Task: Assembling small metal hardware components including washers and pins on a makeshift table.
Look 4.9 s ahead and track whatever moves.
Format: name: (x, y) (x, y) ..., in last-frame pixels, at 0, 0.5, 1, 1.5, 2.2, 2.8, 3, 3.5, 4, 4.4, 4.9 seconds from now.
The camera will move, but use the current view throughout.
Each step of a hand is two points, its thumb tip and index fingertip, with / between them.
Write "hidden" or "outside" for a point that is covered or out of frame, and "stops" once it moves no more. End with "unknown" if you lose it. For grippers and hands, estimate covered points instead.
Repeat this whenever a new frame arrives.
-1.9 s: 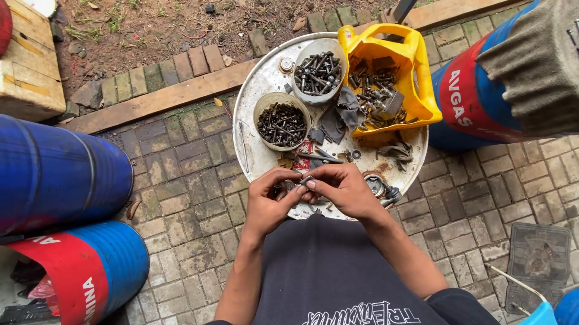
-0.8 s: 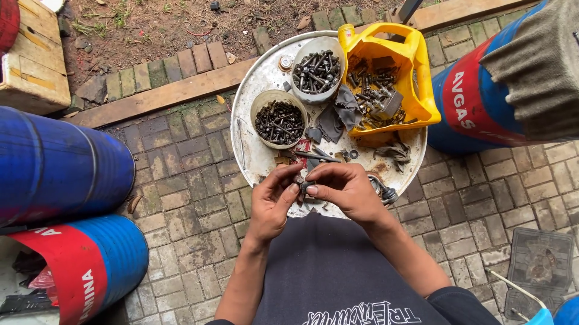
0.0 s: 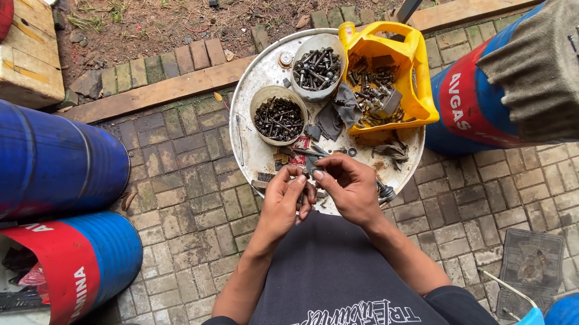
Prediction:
right hand: (318, 172)/(319, 163) (311, 177)/(311, 169) (308, 170)/(309, 166) (309, 169)/(312, 165) (308, 168)/(311, 166) (311, 167)/(315, 168) (311, 174)/(315, 171) (307, 176)/(312, 175) (309, 174)/(311, 174) (310, 178)/(311, 176) (320, 162)/(323, 162)

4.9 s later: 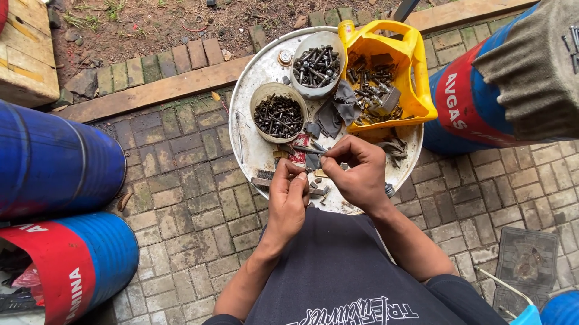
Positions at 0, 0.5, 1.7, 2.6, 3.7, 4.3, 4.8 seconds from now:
small grey sandpaper piece: (321, 157) (313, 169) (314, 168) (331, 155) (319, 167) (318, 169) (328, 163)
right hand: (323, 156)/(326, 156) (317, 168)/(319, 166) (317, 169)/(319, 167) (334, 151)/(339, 149) (322, 168)/(323, 165) (319, 170)/(322, 168) (328, 165)/(330, 163)

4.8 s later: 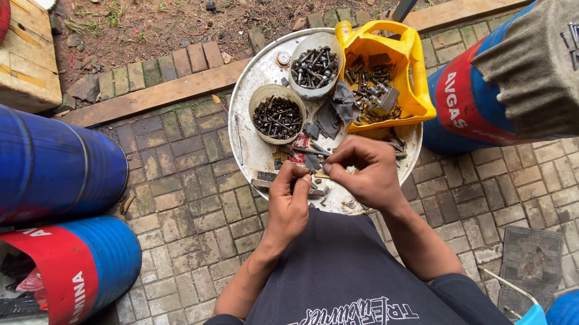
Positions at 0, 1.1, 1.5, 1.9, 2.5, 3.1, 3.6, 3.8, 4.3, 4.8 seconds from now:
small grey sandpaper piece: (325, 163) (314, 168) (313, 169) (315, 170) (312, 171) (312, 171) (317, 165) (323, 162) (316, 166) (314, 167)
left hand: (305, 174)/(311, 176) (296, 171)/(299, 168) (299, 171)/(301, 170) (303, 177)/(307, 178) (304, 174)/(307, 177) (304, 174)/(307, 177) (305, 175)/(308, 177) (304, 175)/(307, 177) (304, 171)/(309, 174) (299, 168)/(304, 169)
right hand: (325, 165)/(327, 163) (314, 182)/(320, 174) (317, 176)/(321, 167) (316, 172)/(320, 166) (311, 171)/(317, 169) (312, 172)/(317, 170) (317, 166)/(322, 163) (324, 162)/(329, 160) (319, 163)/(323, 163) (315, 169)/(320, 170)

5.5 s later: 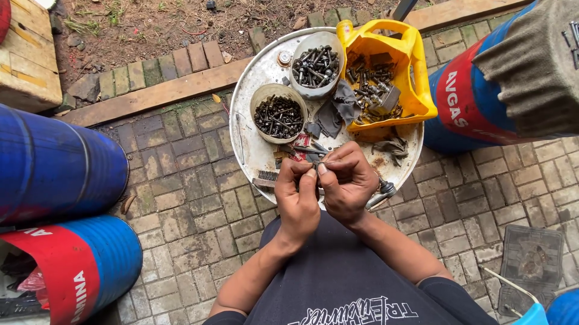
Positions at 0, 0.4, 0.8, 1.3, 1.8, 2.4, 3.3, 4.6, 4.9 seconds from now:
small grey sandpaper piece: (319, 164) (319, 163) (320, 161) (319, 161) (318, 163) (330, 153) (321, 165) (320, 168) (331, 151)
left hand: (306, 168)/(310, 171) (303, 167)/(308, 169) (306, 169)/(312, 172) (308, 168)/(314, 176) (307, 172)/(314, 181) (307, 172)/(312, 179) (307, 169)/(312, 182) (310, 174)/(314, 185) (302, 167)/(305, 163)
right hand: (322, 164)/(329, 169) (322, 161)/(331, 169) (324, 157)/(332, 166) (323, 157)/(331, 167) (323, 160)/(330, 170) (332, 152)/(340, 156) (322, 164)/(333, 175) (322, 167)/(332, 177) (334, 151)/(341, 148)

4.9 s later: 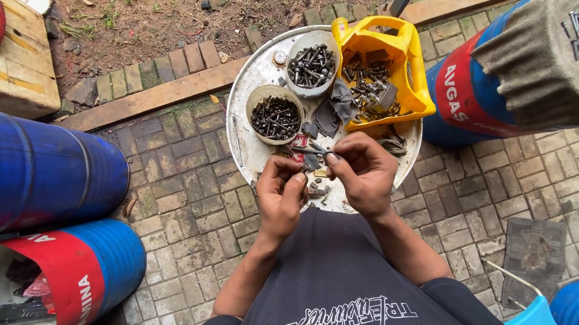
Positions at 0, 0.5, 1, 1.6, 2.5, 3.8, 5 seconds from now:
small dark metal bolt: (302, 172) (301, 166) (303, 164) (298, 174) (302, 174) (305, 182) (316, 182)
small grey sandpaper piece: (327, 156) (310, 159) (310, 164) (309, 162) (314, 161) (316, 172) (326, 173)
left hand: (298, 173)/(301, 168) (296, 163)/(308, 160) (299, 163)/(309, 163) (300, 172)/(310, 172) (308, 172)/(319, 173) (308, 181)/(316, 182) (319, 180)/(328, 182)
right hand: (330, 156)/(337, 152) (316, 160)/(320, 155) (314, 163)/(320, 159) (311, 163)/(316, 161) (316, 160)/(321, 159) (320, 171)/(327, 171) (328, 173)/(334, 173)

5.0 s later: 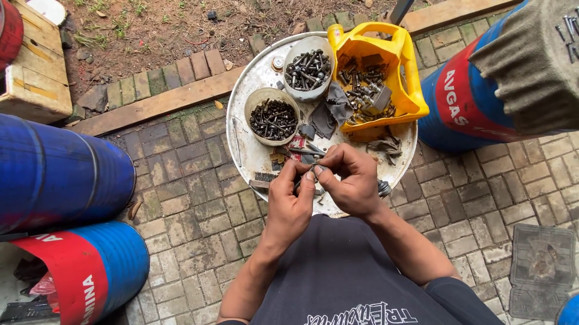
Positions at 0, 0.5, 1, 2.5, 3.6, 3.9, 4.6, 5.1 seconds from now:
small grey sandpaper piece: (315, 166) (320, 165) (317, 170) (320, 164) (322, 176) (318, 175) (317, 163) (319, 163)
left hand: (307, 172)/(316, 174) (309, 174)/(318, 177) (305, 172)/(315, 175) (301, 173)/(309, 175) (310, 177)/(316, 176) (304, 174)/(309, 174) (305, 165)/(311, 168) (301, 163)/(306, 167)

